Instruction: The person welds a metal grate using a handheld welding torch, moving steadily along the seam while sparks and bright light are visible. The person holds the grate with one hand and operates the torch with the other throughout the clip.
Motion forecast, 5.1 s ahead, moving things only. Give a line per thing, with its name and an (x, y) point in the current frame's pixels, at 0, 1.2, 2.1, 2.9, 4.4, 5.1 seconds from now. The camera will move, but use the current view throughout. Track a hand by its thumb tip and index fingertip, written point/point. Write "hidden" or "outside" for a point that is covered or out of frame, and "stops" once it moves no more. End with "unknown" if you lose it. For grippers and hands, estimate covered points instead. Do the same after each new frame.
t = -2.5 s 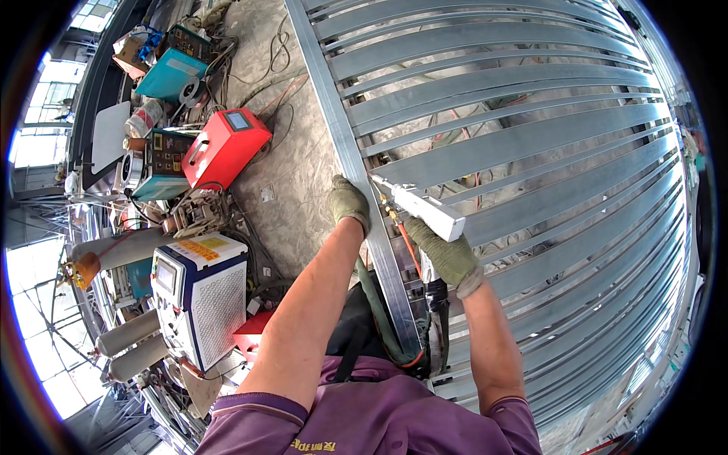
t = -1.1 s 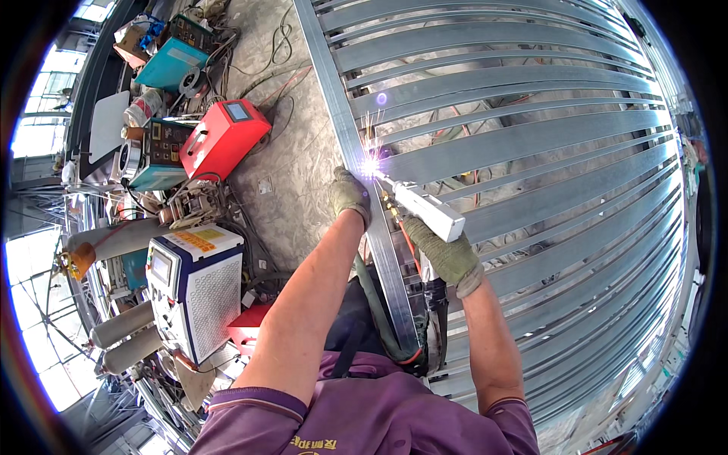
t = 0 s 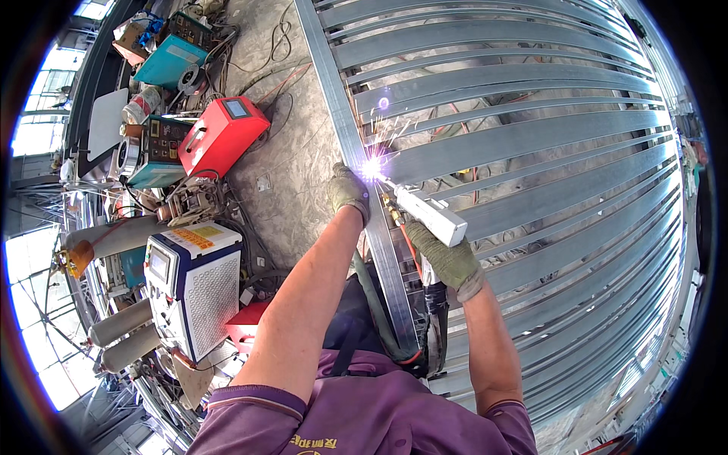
white handheld welding torch: (429, 215) (442, 225) (437, 229) (439, 234) (439, 241) (452, 249)
left hand: (353, 178)/(343, 172) (367, 194)/(356, 174) (360, 173)/(352, 171) (361, 176)/(354, 170) (351, 161)/(357, 165) (353, 159)/(362, 162)
right hand: (411, 233)/(410, 215) (422, 237)/(421, 226) (417, 242)/(417, 229) (419, 250)/(420, 230) (420, 258)/(421, 238) (428, 260)/(430, 248)

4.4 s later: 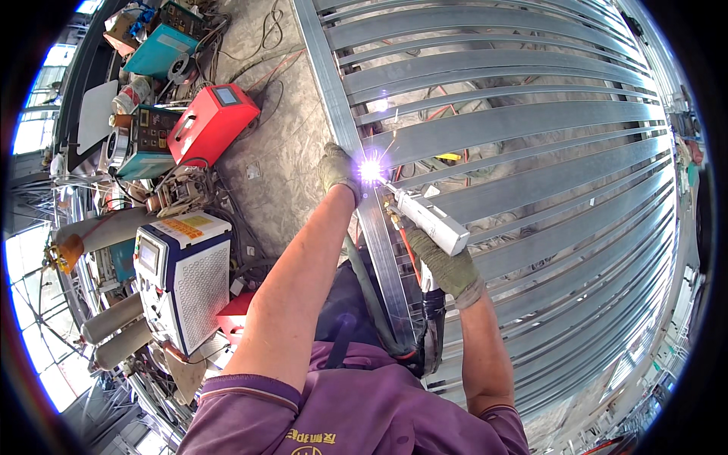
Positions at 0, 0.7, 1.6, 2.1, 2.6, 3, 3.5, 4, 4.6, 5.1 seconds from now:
white handheld welding torch: (430, 222) (444, 230) (434, 244) (430, 244) (430, 245) (431, 246) (432, 249) (431, 249) (434, 253) (490, 274)
left hand: (336, 146)/(343, 149) (338, 144)/(348, 146) (325, 143)/(327, 145) (333, 147)/(333, 145) (334, 146)/(332, 145) (335, 146)/(331, 144) (336, 144)/(334, 143) (334, 144)/(331, 142) (339, 144)/(336, 143) (328, 132)/(330, 143)
right hand: (411, 240)/(411, 220) (419, 242)/(420, 230) (415, 259)/(412, 249) (411, 263)/(411, 247) (410, 265)/(409, 250) (409, 266)/(409, 251) (410, 267)/(410, 252) (411, 267)/(411, 253) (412, 272)/(412, 258) (468, 289)/(467, 282)

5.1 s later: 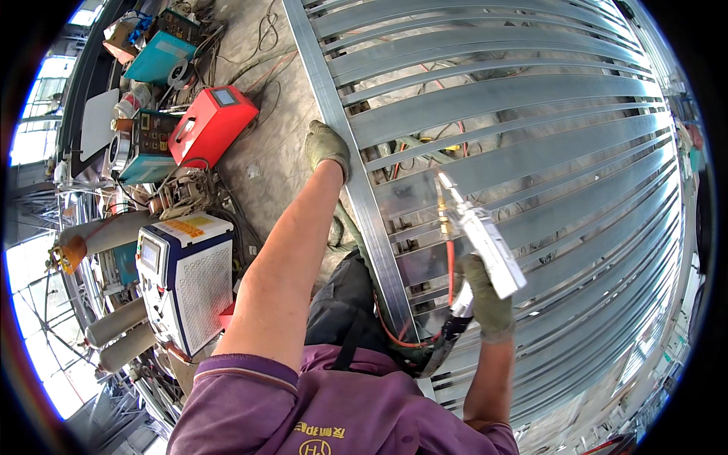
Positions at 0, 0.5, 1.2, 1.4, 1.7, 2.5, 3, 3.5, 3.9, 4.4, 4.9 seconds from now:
white handheld welding torch: (488, 248) (580, 298) (447, 226) (445, 224) (441, 226) (438, 231) (439, 234) (440, 236) (440, 239) stops
right hand: (465, 264)/(465, 258) (570, 308)/(557, 308) (433, 244)/(428, 229) (431, 244)/(427, 226) (426, 249)/(424, 224) (420, 250)/(417, 233) (421, 257)/(418, 238) (422, 254)/(420, 237) (423, 259)/(420, 241) (423, 261)/(419, 244) (426, 267)/(423, 245)

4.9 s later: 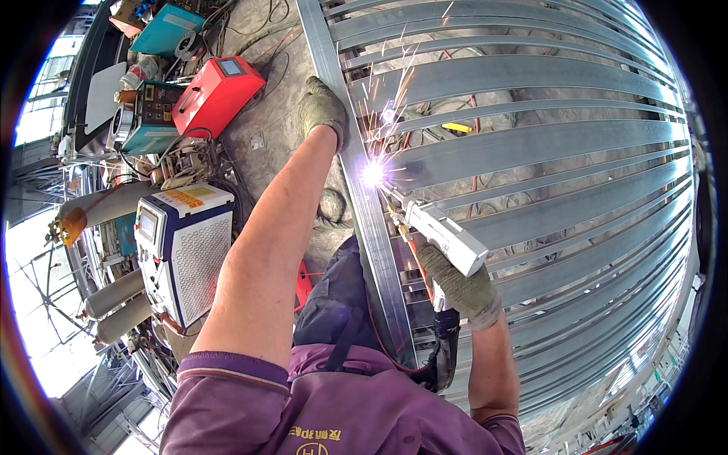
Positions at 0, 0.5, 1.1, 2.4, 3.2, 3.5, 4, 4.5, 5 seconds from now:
white handheld welding torch: (445, 235) (439, 240) (446, 244) (447, 251) (448, 253) (448, 255) (448, 257) (448, 261) (451, 267)
right hand: (424, 261)/(423, 234) (420, 264)/(420, 234) (423, 266)/(424, 237) (424, 271)/(424, 246) (427, 276)/(427, 248) (427, 278)/(427, 250) (427, 278)/(427, 250) (426, 280)/(426, 254) (429, 291)/(431, 266)

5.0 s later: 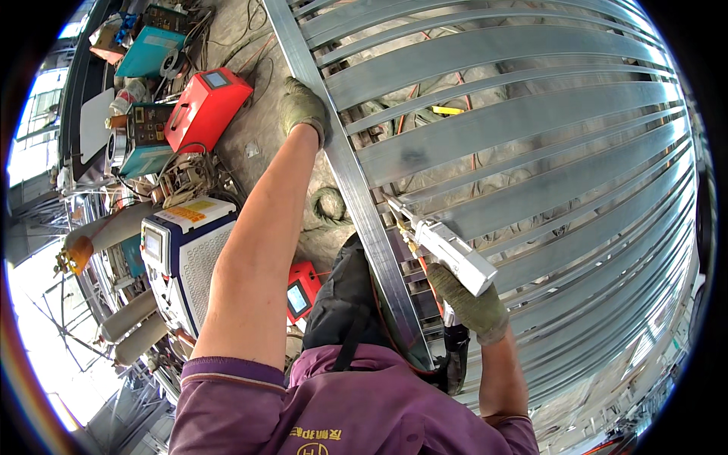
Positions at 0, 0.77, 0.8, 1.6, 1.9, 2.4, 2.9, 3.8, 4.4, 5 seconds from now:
white handheld welding torch: (453, 255) (449, 268) (449, 268) (449, 271) (449, 272) (450, 277) (451, 281) (495, 312) (491, 383) (541, 448)
green-sleeved torch cable: (388, 318) (388, 318) (388, 318) (388, 318) (388, 318) (388, 318) (388, 318) (388, 318) (388, 318) (384, 361)
left hand: (289, 78)/(302, 93) (290, 71)/(300, 89) (291, 70)/(300, 89) (289, 74)/(301, 94) (289, 73)/(302, 92) (292, 72)/(301, 88) (290, 72)/(300, 88) (304, 72)/(307, 83) (351, 278)/(349, 248) (395, 354)/(399, 341)
right hand: (432, 282)/(431, 256) (429, 296)/(427, 270) (429, 296)/(427, 270) (427, 298)/(427, 273) (428, 299)/(429, 273) (429, 302)/(430, 278) (430, 304)/(431, 281) (465, 328)/(468, 320) (458, 383)/(464, 376) (520, 453)/(527, 433)

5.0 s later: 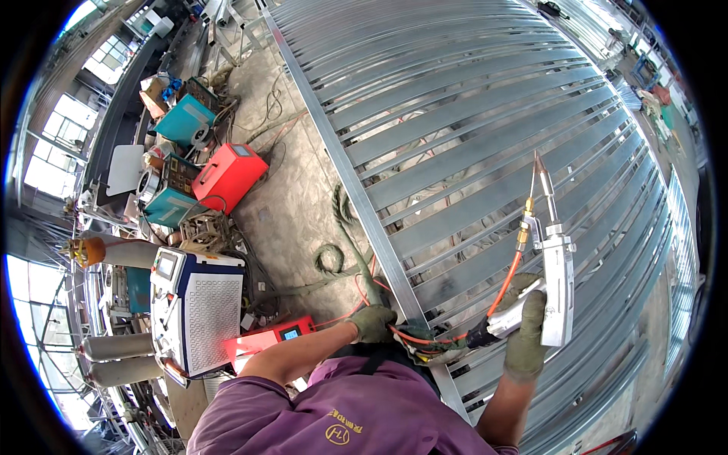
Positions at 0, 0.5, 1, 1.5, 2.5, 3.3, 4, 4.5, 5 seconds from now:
white handheld welding torch: (556, 282) (523, 228) (428, 213) (416, 202) (412, 202) (412, 205) (414, 208) stops
green-sleeved torch cable: (373, 296) (357, 290) (363, 282) (366, 277) stops
left hand: (389, 337)/(392, 326) (394, 346)/(397, 338) (400, 358)/(400, 355) (404, 358)/(402, 357) stops
right hand: (534, 292)/(529, 282) (497, 242)/(496, 237) (415, 231)/(416, 224) (405, 216)/(405, 212) (401, 216)/(401, 211) (399, 221)/(402, 214) (401, 222)/(404, 216) stops

